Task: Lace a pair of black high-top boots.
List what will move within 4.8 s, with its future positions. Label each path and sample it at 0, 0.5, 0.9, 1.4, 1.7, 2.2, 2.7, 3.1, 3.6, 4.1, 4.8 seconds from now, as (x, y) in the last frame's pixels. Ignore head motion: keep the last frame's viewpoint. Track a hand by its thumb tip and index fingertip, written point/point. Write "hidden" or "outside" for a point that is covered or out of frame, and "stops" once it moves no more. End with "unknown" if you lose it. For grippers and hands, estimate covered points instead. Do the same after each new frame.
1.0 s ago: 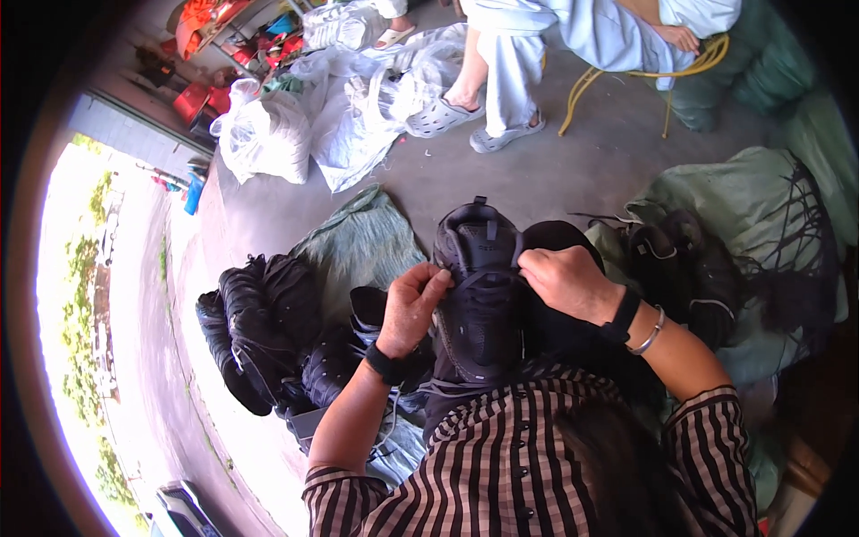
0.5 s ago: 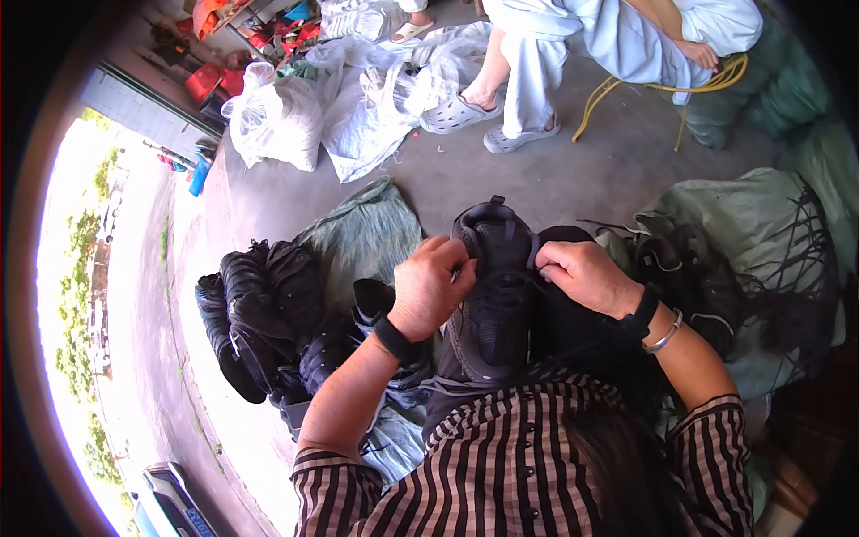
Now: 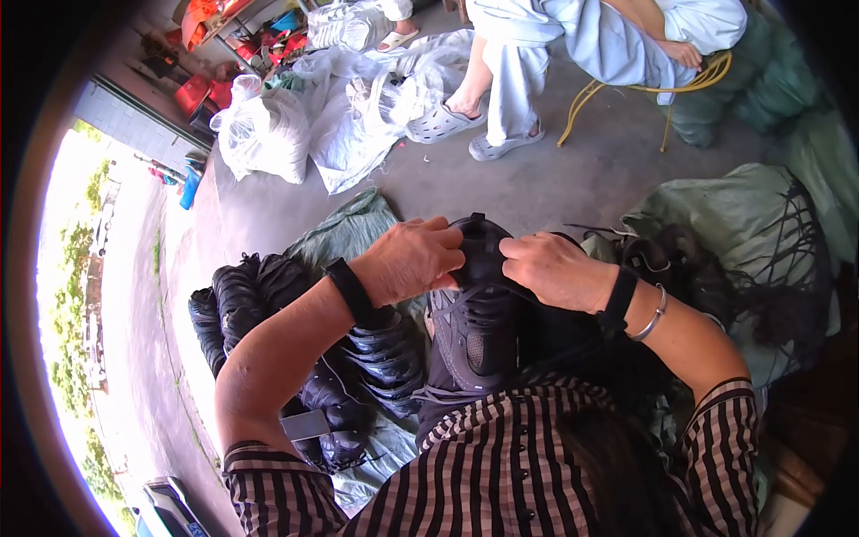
left hand: (450, 280)/(449, 265) (481, 263)/(467, 257) (447, 144)/(447, 169) (420, 216)/(447, 228) (346, 226)/(364, 228) (275, 246)/(286, 239) (362, 249)/(374, 248) (443, 269)/(436, 264) (452, 277)/(446, 266) (379, 232)/(390, 233) (437, 271)/(439, 274)
right hand: (522, 275)/(526, 276) (505, 263)/(506, 260) (475, 265)/(455, 249) (618, 181)/(591, 214) (634, 195)/(631, 212) (544, 250)/(540, 246) (530, 270)/(537, 268) (534, 262)/(538, 264) (529, 268)/(536, 268) (529, 261)/(524, 256) (556, 160)/(560, 156)

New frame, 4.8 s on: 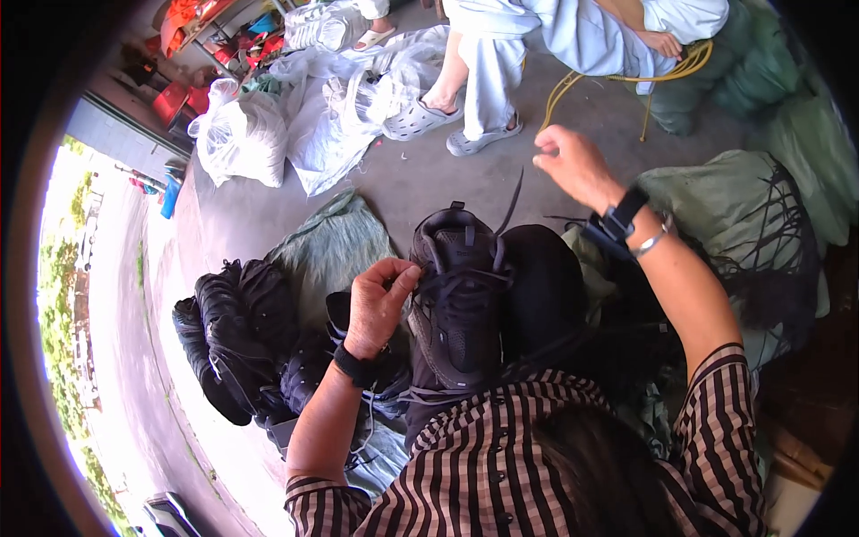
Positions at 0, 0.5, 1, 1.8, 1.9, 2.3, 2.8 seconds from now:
black high-top boot: (459, 298) (458, 301) (457, 302) (460, 296) (462, 296) (459, 297) (429, 312)
black shoelace: (464, 282) (461, 289) (458, 287) (463, 280) (465, 280) (463, 291) (428, 308)
left hand: (415, 270)/(418, 273) (423, 267)/(428, 274) (434, 256)/(421, 267) (409, 266)/(419, 286) (410, 269)/(419, 290) (402, 269)/(424, 285) (398, 246)/(407, 238)
right hand: (533, 152)/(538, 147) (451, 253)/(449, 252) (452, 260)/(443, 257) (513, 260)/(524, 277) (508, 271)/(518, 285) (506, 292)/(517, 304) (480, 302)/(482, 294)

